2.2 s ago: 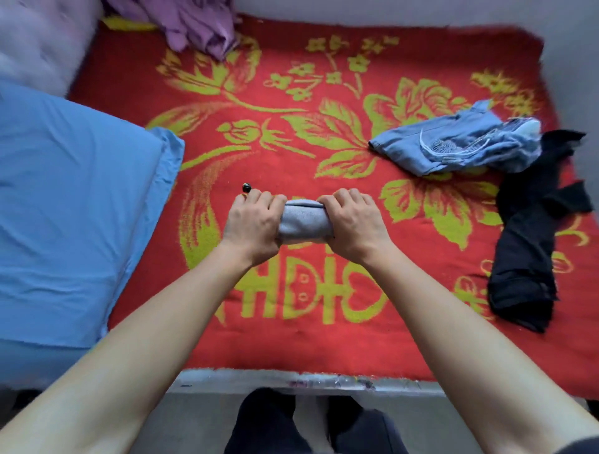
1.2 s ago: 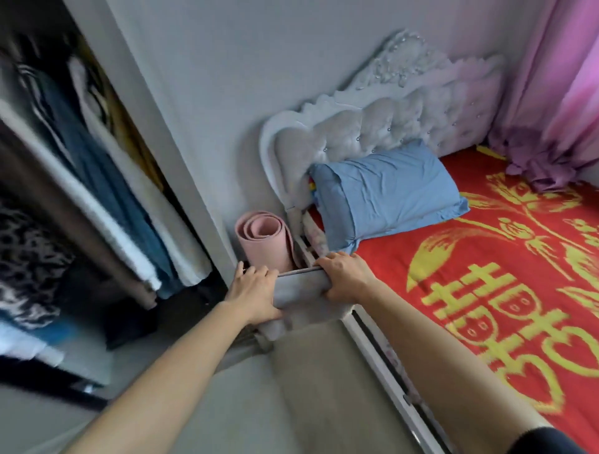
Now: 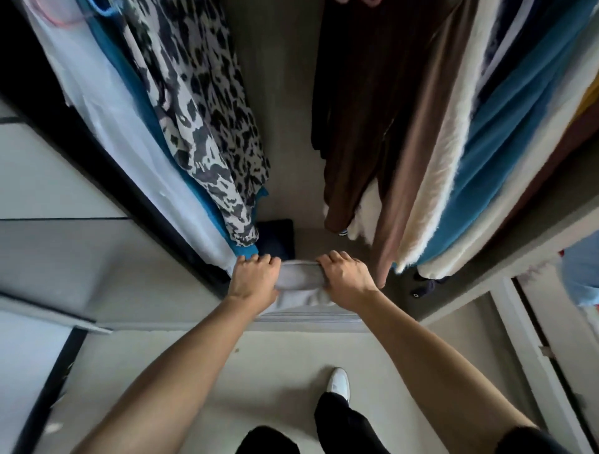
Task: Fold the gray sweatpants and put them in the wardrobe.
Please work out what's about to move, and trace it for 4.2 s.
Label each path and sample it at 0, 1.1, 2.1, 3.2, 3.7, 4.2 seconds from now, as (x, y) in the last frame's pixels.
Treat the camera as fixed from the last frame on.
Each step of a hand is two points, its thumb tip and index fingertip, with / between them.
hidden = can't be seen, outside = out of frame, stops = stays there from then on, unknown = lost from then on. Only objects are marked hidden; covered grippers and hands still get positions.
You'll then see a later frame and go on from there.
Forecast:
folded gray sweatpants: (300, 284) (304, 291) (311, 282) (313, 243) stops
left hand: (275, 292)/(271, 271) (298, 285)/(295, 279) (300, 274)/(297, 279) (299, 250)/(299, 242) (299, 267)/(297, 258) (291, 272)/(287, 257)
right hand: (323, 283)/(317, 258) (312, 282)/(315, 276) (323, 279)/(340, 273) (317, 259)/(316, 248) (320, 271)/(326, 260) (314, 279)/(322, 265)

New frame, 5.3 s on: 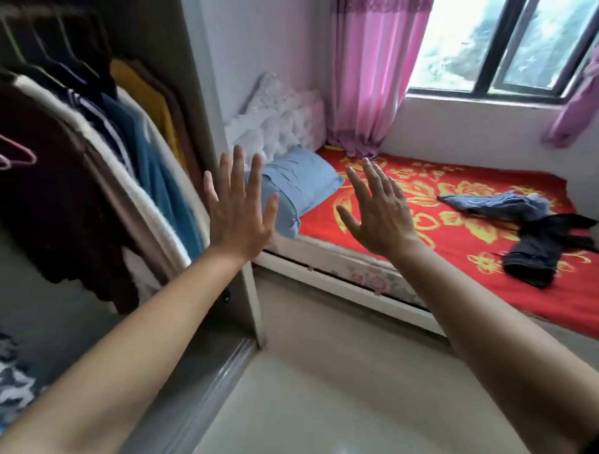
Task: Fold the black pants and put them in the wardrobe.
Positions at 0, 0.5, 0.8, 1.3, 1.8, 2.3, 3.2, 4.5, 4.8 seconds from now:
black pants: (543, 245) (543, 245) (543, 245) (543, 245) (543, 245) (543, 245) (543, 245) (549, 224) (560, 179)
left hand: (275, 193)/(256, 157) (471, 170)/(463, 134) (486, 146)/(480, 118) (559, 149)/(558, 128) (555, 157)/(551, 142) (539, 208)/(536, 200) (485, 256)/(472, 251) (510, 235)/(513, 233) (520, 169)/(524, 169)
right hand: (340, 206)/(353, 168) (541, 194)/(579, 160) (537, 175)/(567, 148) outside outside (588, 236)/outside (534, 284)/(537, 275) (554, 256)/(561, 260) (586, 187)/(594, 188)

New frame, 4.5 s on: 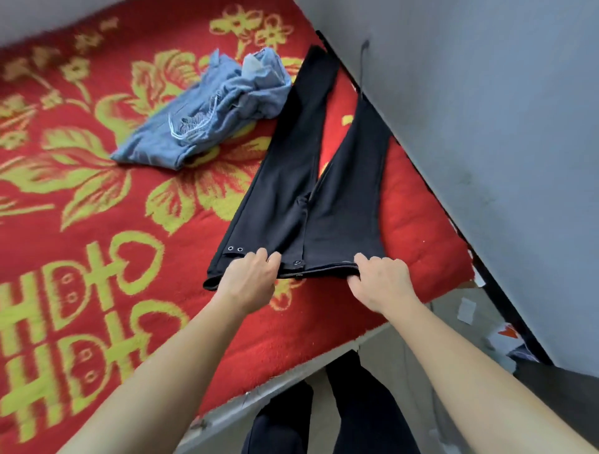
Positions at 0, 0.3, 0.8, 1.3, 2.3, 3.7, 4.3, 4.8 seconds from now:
black pants: (307, 192) (275, 165) outside hidden outside outside (157, 415) (164, 404)
left hand: (268, 277)/(269, 267) (122, 193)/(139, 176) unknown
right hand: (351, 272)/(361, 266) (342, 178)/(359, 160) unknown

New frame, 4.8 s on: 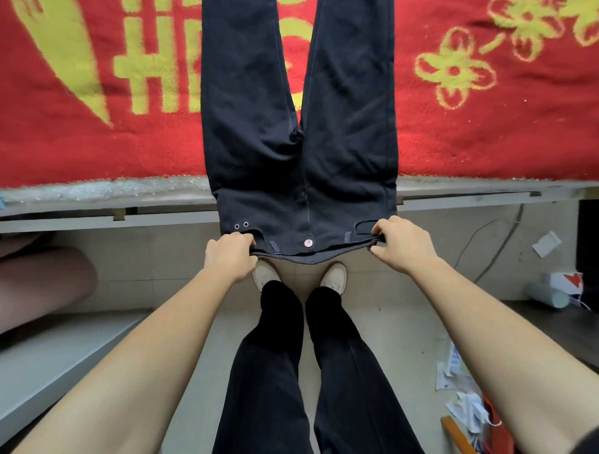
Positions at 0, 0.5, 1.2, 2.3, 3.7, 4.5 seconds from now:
black pants: (299, 136) (310, 147) (310, 147) (318, 155) (280, 137) (278, 130)
left hand: (251, 253)/(251, 246) (243, 176)/(228, 147) (274, 7)/outside outside outside outside
right hand: (372, 244)/(375, 233) (365, 184)/(371, 166) (362, 16)/outside outside outside outside

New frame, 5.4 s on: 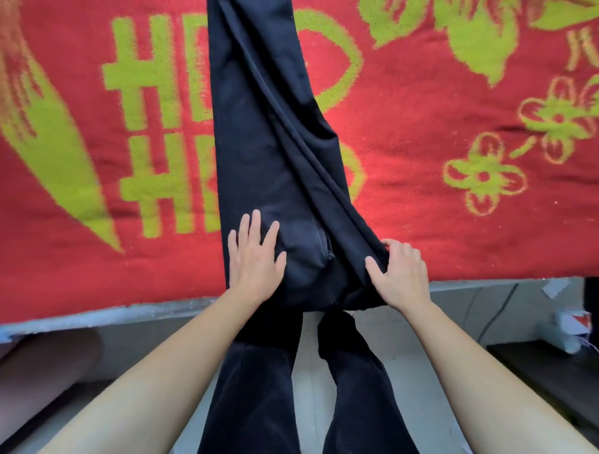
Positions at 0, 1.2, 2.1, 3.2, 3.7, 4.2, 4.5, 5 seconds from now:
black pants: (285, 173) (274, 226) (265, 212) (263, 141) (260, 117) (258, 101) (259, 106) (263, 59)
left hand: (281, 252)/(273, 222) (230, 241)/(235, 254) (235, 234)/(237, 230) (225, 92)/(225, 89) outside outside outside outside
right hand: (369, 260)/(384, 246) (279, 298)/(277, 281) (289, 227)/(302, 214) (288, 91)/(286, 98) outside outside outside outside

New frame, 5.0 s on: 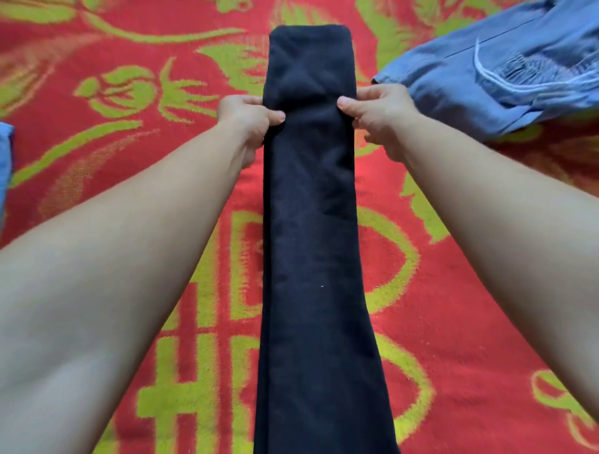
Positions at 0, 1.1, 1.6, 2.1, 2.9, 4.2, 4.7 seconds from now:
black pants: (314, 262) (321, 381) (321, 384) (321, 380) (326, 415) outside (321, 343)
left hand: (284, 122)/(278, 107) (299, 293)/(288, 310) (293, 304)/(281, 306) (285, 248)/(253, 226) (289, 250)/(292, 231) (298, 439)/(277, 413) (298, 290)/(269, 267)
right hand: (337, 103)/(340, 102) (346, 293)/(347, 302) (344, 303)/(356, 318) (347, 253)/(370, 227) (354, 264)/(359, 230) (348, 441)/(354, 432) (367, 290)/(380, 274)

